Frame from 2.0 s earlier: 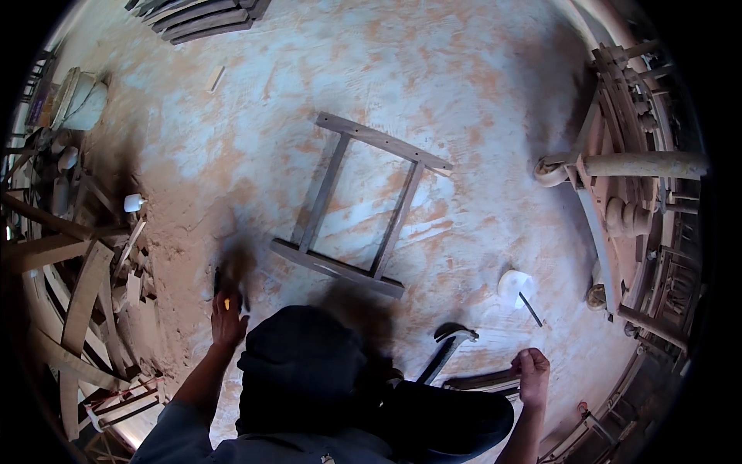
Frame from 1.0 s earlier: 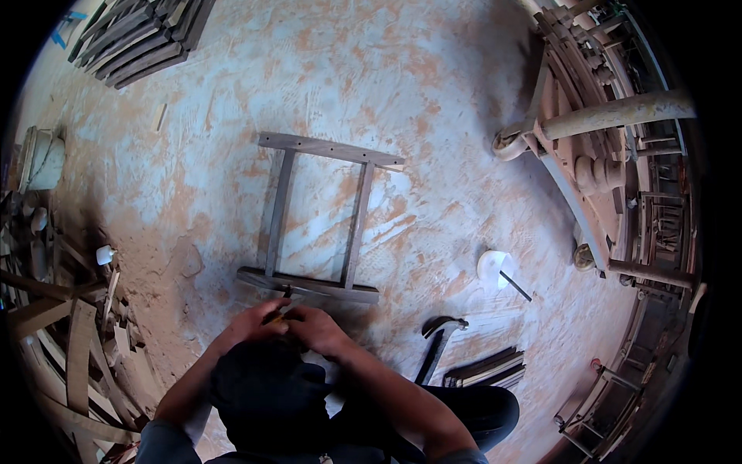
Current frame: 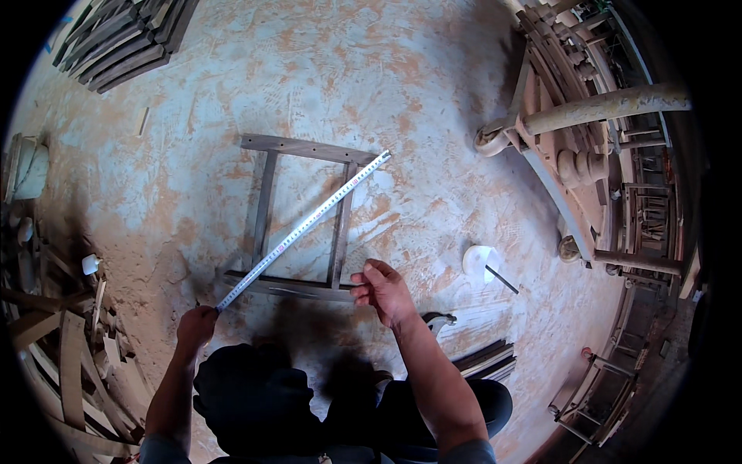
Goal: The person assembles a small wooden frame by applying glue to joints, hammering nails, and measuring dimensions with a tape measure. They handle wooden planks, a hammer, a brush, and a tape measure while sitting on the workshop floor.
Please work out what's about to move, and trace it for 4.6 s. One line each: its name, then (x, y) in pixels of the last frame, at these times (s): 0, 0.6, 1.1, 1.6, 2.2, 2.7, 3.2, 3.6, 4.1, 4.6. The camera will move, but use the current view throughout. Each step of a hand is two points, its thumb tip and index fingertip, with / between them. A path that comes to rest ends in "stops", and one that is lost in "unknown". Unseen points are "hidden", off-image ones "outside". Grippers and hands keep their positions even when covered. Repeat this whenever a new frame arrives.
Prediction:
left hand: (214, 313)/(214, 317) (219, 310)/(217, 312) (215, 303)/(214, 304) (219, 303)/(217, 307) stops
right hand: (367, 265)/(363, 263) (365, 273)/(362, 269) (377, 272)/(373, 271) (381, 275)/(377, 272) (380, 276)/(376, 276) (380, 280)/(376, 278) (379, 283)/(375, 281) (378, 285)/(375, 283) stops

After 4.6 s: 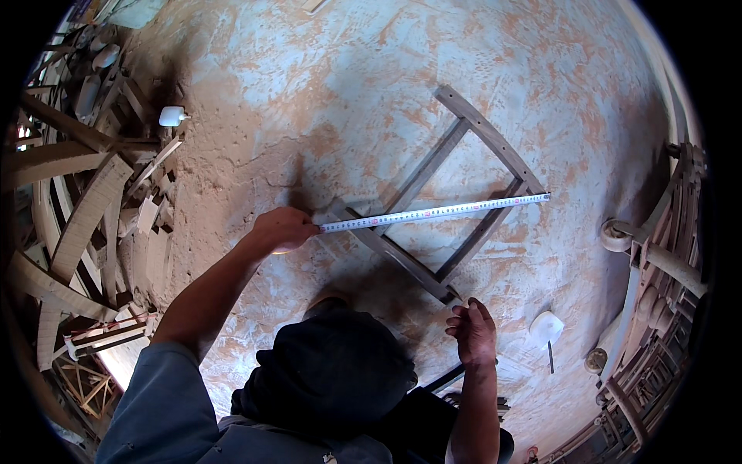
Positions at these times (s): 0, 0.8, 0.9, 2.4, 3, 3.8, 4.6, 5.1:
yellow tape measure: (310, 231) (425, 306) (428, 313) (437, 330) (432, 336) (428, 332) stops
left hand: (321, 230)/(308, 231) (434, 276)/(422, 253) (441, 282)/(431, 251) (495, 402)/(497, 387) (443, 417)/(449, 411) (439, 416)/(443, 411) stops
right hand: (474, 304)/(468, 297) (447, 269)/(436, 272) (445, 278)/(435, 282) (440, 325)/(434, 329) (447, 315)/(442, 315) stops

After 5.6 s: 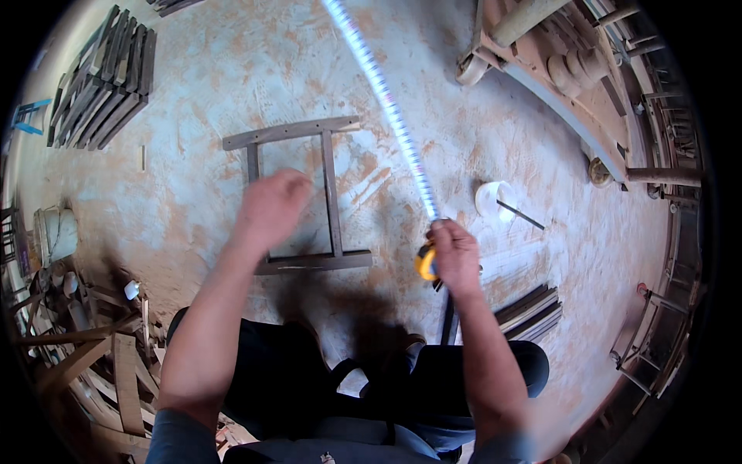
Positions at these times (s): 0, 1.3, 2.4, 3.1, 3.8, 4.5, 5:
yellow tape measure: (428, 262) (492, 288) (495, 286) (481, 292) (399, 269) (406, 273) (404, 289)
small wooden frame: (293, 197) (281, 163) (274, 149) (301, 192) stops
left hand: (311, 199)/(308, 197) (302, 216)/(284, 193) (258, 138)/(240, 134) (325, 264)/(317, 249) (406, 310)/(400, 296) (407, 312)/(403, 304) (401, 368)/(404, 356)
right hand: (437, 228)/(429, 237) (509, 236)/(492, 251) (512, 236)/(497, 251) (495, 243)/(480, 257) (400, 267)/(398, 277) (402, 269)/(401, 276) (399, 263)/(401, 266)

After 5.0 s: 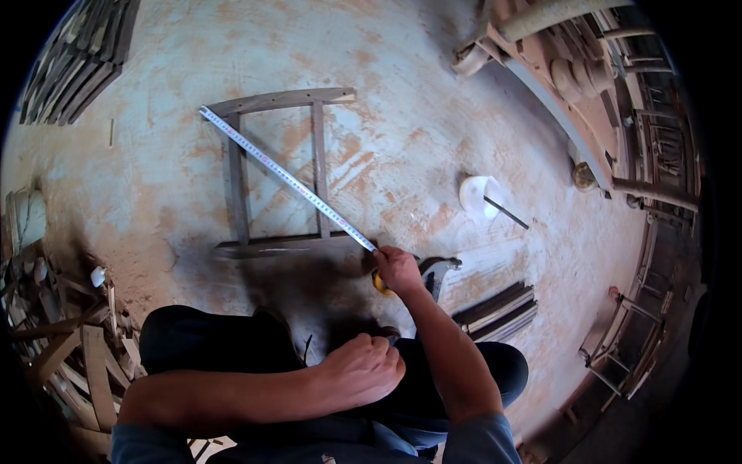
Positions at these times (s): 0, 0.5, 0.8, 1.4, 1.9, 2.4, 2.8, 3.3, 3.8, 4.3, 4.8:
yellow tape measure: (380, 281) (377, 283) (375, 282) (375, 281) (375, 281) (376, 281) (397, 268) (344, 298) (386, 303) (427, 327) (474, 323)
small wooden frame: (279, 175) (279, 175) (279, 175) (279, 175) (279, 175) (279, 175) (279, 175) (279, 175) (279, 172) (277, 167) (262, 130)
left hand: (381, 368)/(384, 356) (378, 366)/(381, 356) (375, 367)/(378, 357) (372, 366)/(375, 356) (372, 364)/(374, 354) (370, 347)/(370, 340) (377, 272)/(364, 263) (365, 247)/(366, 252) (284, 253)/(279, 242) (279, 258)/(271, 239) (246, 145)/(210, 113)
right hand: (376, 254)/(378, 257) (371, 253)/(373, 255) (370, 253)/(372, 256) (369, 253)/(372, 257) (370, 252)/(372, 255) (371, 253)/(374, 256) (401, 231)/(392, 241) (364, 256)/(348, 261) (402, 251)/(386, 262) (443, 270)/(416, 283) (499, 267)/(468, 277)

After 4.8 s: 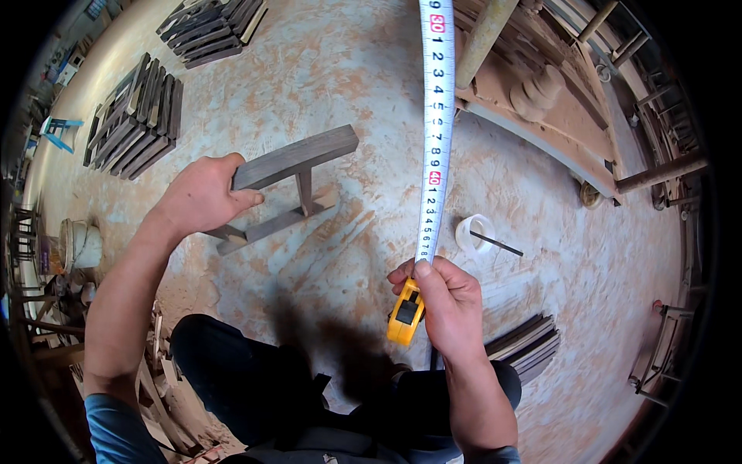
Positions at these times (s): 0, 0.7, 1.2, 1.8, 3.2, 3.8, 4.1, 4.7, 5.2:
yellow tape measure: (407, 312) (413, 310) (410, 307) (386, 332) (254, 339) (254, 341) (255, 342) (262, 344) (264, 344)
small wooden frame: (276, 195) (273, 201) (275, 193) (298, 241) (304, 240) stops
left hand: (256, 199)/(237, 182) (261, 205)/(238, 188) (248, 204)/(233, 186) (313, 310)/(302, 296) (258, 317)/(261, 323) (259, 319)/(262, 325) (258, 319)/(262, 324) (267, 320)/(269, 328) (270, 322)/(273, 329)
right hand: (419, 264)/(398, 276) (424, 263)/(404, 275) (421, 260)/(404, 272) (392, 292)/(379, 301) (361, 307)/(366, 306) (362, 308)/(365, 308) (362, 308)/(364, 309) (383, 309)/(384, 310) unknown

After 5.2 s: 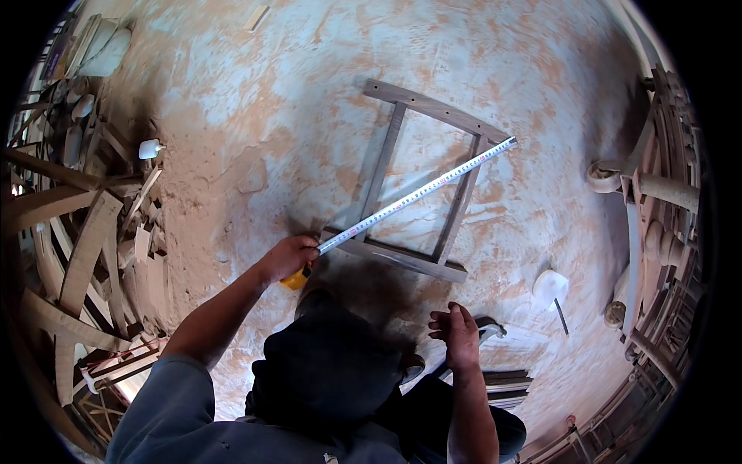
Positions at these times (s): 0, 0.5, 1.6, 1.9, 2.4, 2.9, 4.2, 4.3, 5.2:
yellow tape measure: (296, 276) (292, 274) (293, 273) (292, 274) (385, 292) (451, 360) (493, 405) (491, 407) (487, 392)
small wooden frame: (420, 183) (420, 183) (420, 183) (420, 183) (420, 183) (414, 184) (505, 145) (502, 140) (450, 131)
left hand: (318, 253)/(316, 261) (315, 252)/(317, 257) (317, 251)/(320, 256) (316, 255)/(318, 258) (400, 264)/(400, 264) (330, 249)/(335, 230) (541, 184)/(518, 132) (546, 180)/(529, 130) (353, 206)/(378, 161)

